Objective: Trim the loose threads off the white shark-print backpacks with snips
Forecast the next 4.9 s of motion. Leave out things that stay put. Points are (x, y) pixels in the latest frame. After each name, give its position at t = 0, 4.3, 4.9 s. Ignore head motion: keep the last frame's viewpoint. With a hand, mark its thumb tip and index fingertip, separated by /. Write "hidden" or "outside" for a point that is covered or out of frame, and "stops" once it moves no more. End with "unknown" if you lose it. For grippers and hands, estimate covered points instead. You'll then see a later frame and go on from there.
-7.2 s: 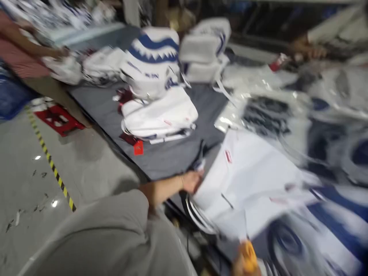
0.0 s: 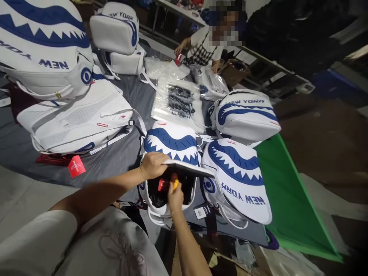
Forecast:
orange air blow gun: (175, 184) hidden (163, 168)
white shark-print backpack: (171, 169) (218, 154) (218, 154)
white shark-print backpack: (78, 121) (116, 160) (116, 178)
left hand: (167, 160)/(167, 161) (138, 178)/(137, 159) (104, 157)/(113, 160)

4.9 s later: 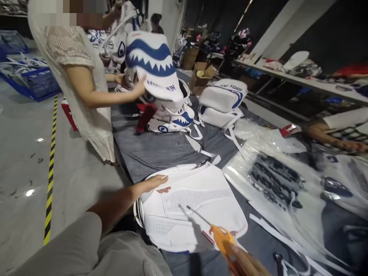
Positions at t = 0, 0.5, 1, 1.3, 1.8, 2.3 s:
orange air blow gun: (222, 239) (230, 225) (237, 211) (222, 211) (226, 222) outside
white shark-print backpack: (190, 207) (190, 197) (183, 203) (185, 205) (186, 200) (190, 199)
left hand: (170, 178)/(170, 184) (171, 176)/(171, 184) (169, 179)/(174, 191) (167, 176)/(173, 191) (179, 191)/(182, 190) (178, 252)/(191, 234)

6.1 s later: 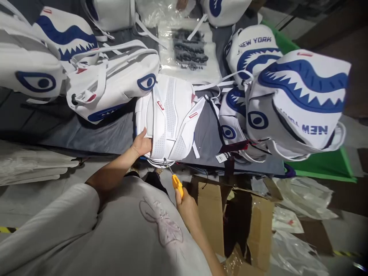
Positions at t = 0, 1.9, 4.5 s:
orange air blow gun: (177, 185) (220, 185) (223, 133)
white shark-print backpack: (166, 120) (212, 134) (227, 95)
left hand: (147, 127)/(160, 134) (211, 179)/(209, 175) (249, 84)/(233, 95)
right hand: (178, 192)/(177, 195) (225, 193)/(216, 188) (221, 138)/(220, 146)

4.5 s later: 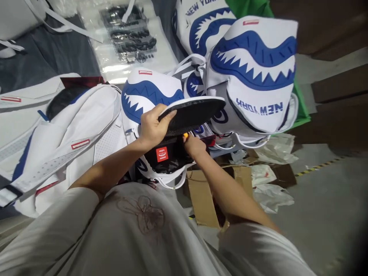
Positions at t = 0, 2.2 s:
orange air blow gun: (186, 136) (176, 143)
white shark-print backpack: (161, 123) (168, 125)
left hand: (177, 110)/(170, 117) (172, 174)/(171, 169)
right hand: (184, 143)/(187, 149) (173, 142)/(177, 148)

